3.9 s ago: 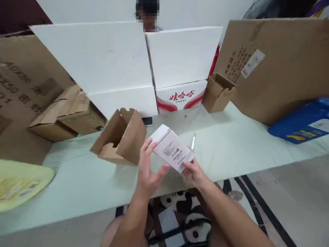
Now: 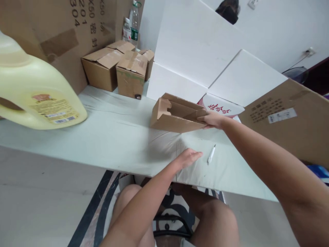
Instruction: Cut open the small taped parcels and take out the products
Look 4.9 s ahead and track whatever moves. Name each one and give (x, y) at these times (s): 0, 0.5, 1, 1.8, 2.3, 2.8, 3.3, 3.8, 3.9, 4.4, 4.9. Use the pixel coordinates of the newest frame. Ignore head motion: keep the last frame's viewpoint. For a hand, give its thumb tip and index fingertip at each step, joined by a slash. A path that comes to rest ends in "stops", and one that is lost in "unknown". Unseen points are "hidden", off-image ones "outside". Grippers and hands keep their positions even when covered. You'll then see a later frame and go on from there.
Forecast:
plain brown carton with notched flaps: (177, 115) (260, 147) (250, 136) (247, 127) stops
cardboard parcel with green print: (132, 74) (132, 74) (132, 74) (132, 74) (132, 74) (135, 87) (186, 144) (198, 143) (199, 144) (201, 152) (199, 150)
white utility knife: (211, 154) (211, 154) (211, 154) (211, 154) (211, 154) (211, 154) (225, 159) (243, 165) (265, 172) (239, 166) (238, 163)
left hand: (205, 153)/(191, 158) (203, 150)/(191, 156) (203, 149)/(193, 155) (196, 139)/(187, 149) (164, 125)/(158, 136) (146, 121)/(147, 133) (173, 139)/(174, 129) (181, 137)/(185, 129) (182, 138)/(186, 130) (187, 141)/(191, 133) (187, 140)/(189, 132)
right hand: (196, 121)/(198, 117) (283, 173)/(282, 165) (270, 146)/(268, 145) (219, 139)/(216, 138) (138, 89)/(133, 80) (148, 99)/(142, 87) (208, 159)/(209, 155) (240, 167)/(244, 162) (260, 170)/(259, 163) (224, 158)/(221, 153) (224, 155)/(216, 154)

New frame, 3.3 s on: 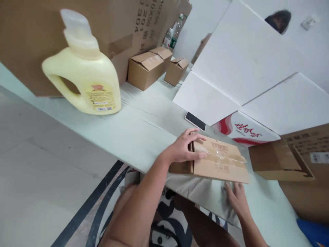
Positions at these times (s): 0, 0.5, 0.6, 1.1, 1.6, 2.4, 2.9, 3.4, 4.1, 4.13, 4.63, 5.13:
cardboard parcel with green print: (213, 160) (226, 162) (228, 163) (232, 173) (231, 171) (236, 174) (249, 171) (264, 192) (282, 190) (281, 191) (279, 191) (322, 213)
white utility knife: (248, 189) (275, 204) (311, 226) (280, 207) (277, 203) (250, 189) stops
left hand: (203, 151)/(203, 140) (209, 151)/(214, 143) (209, 152)/(215, 145) (215, 157)/(219, 149) (214, 156)/(217, 148) (217, 153)/(215, 144) (216, 143)/(204, 141) (223, 152)/(215, 154) (240, 167)/(236, 165) (237, 165)/(236, 162) (244, 171)/(222, 159) (256, 166)/(238, 151)
right hand: (227, 182)/(227, 177) (272, 206)/(277, 201) (304, 222)/(303, 211) (261, 192)/(257, 184) (259, 186)/(249, 183) (255, 196)/(249, 188) (277, 193)/(270, 178) (284, 205)/(268, 212) (276, 204)/(264, 210) (276, 204)/(265, 210) (276, 203)/(263, 207) (278, 204)/(258, 199)

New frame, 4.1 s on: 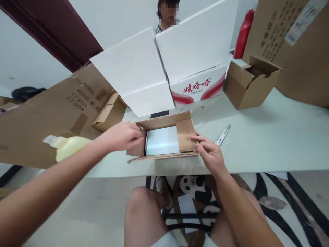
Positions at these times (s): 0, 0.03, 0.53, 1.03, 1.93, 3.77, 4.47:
cardboard parcel with green print: (164, 139) (165, 140) (168, 140) (171, 141) (171, 140) (129, 123) (129, 123)
pale blue and white product box: (162, 141) (162, 141) (162, 141) (167, 134) (166, 130) (180, 128) (184, 123)
left hand: (147, 142)/(135, 145) (146, 142)/(133, 145) (171, 137)/(155, 141) (169, 129)/(162, 126) (168, 120)/(166, 127) (160, 120)/(159, 99) (176, 131)/(172, 122)
right hand: (196, 145)/(195, 155) (196, 145)/(195, 155) (195, 144)/(194, 153) (197, 144)/(193, 149) (197, 143)/(195, 149) (213, 132)/(196, 130) (196, 140)/(199, 130)

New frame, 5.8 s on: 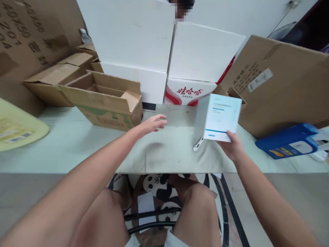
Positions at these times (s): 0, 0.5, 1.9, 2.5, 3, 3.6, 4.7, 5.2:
cardboard parcel with green print: (105, 102) (105, 102) (105, 102) (106, 106) (106, 111) (237, 121) (226, 103) (223, 100)
pale blue and white product box: (218, 118) (230, 133) (213, 102) (213, 102) (213, 102) (213, 102) hidden hidden
left hand: (169, 123)/(167, 120) (156, 144)/(152, 149) (157, 130)/(152, 141) (146, 130)/(141, 143) (142, 131)/(139, 143) (154, 137)/(146, 145) (157, 133)/(150, 142) (156, 132)/(150, 141)
right hand: (224, 131)/(223, 125) (244, 137)/(246, 138) (217, 111)/(216, 112) unknown

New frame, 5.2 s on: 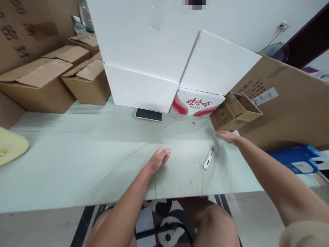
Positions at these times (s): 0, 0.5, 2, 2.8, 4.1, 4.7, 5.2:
white utility knife: (209, 158) (209, 158) (210, 154) (252, 163) (208, 154) (210, 151) (210, 151)
narrow plain cardboard parcel: (88, 81) (88, 81) (173, 150) (177, 156) (165, 154) (171, 160) (177, 163)
left hand: (171, 149)/(163, 160) (143, 146)/(139, 162) (154, 154)/(149, 137) (163, 161)/(160, 144) (163, 155)/(154, 136) (155, 150)/(167, 157) (153, 160)/(161, 168)
right hand: (215, 133)/(215, 133) (132, 117)/(130, 113) (207, 155)/(202, 148) (248, 171)/(248, 160) (207, 157)/(207, 149) (234, 169)/(205, 160) (235, 180)/(212, 168)

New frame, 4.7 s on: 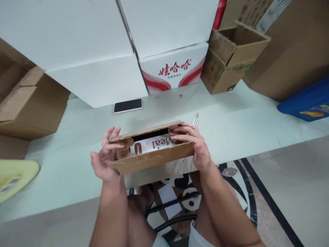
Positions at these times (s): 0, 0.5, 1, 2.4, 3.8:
narrow plain cardboard parcel: (152, 148) (153, 151) (160, 150) hidden (50, 138)
white and brown Super Meal box: (153, 144) (153, 144) (170, 151) outside (138, 53)
left hand: (91, 151)/(122, 151) (83, 164)/(115, 165) (166, 162)/(176, 145) unknown
right hand: (197, 145)/(169, 141) (201, 158)/(187, 146) (199, 158)/(192, 147) (140, 159)/(144, 135) (149, 84)/(163, 74)

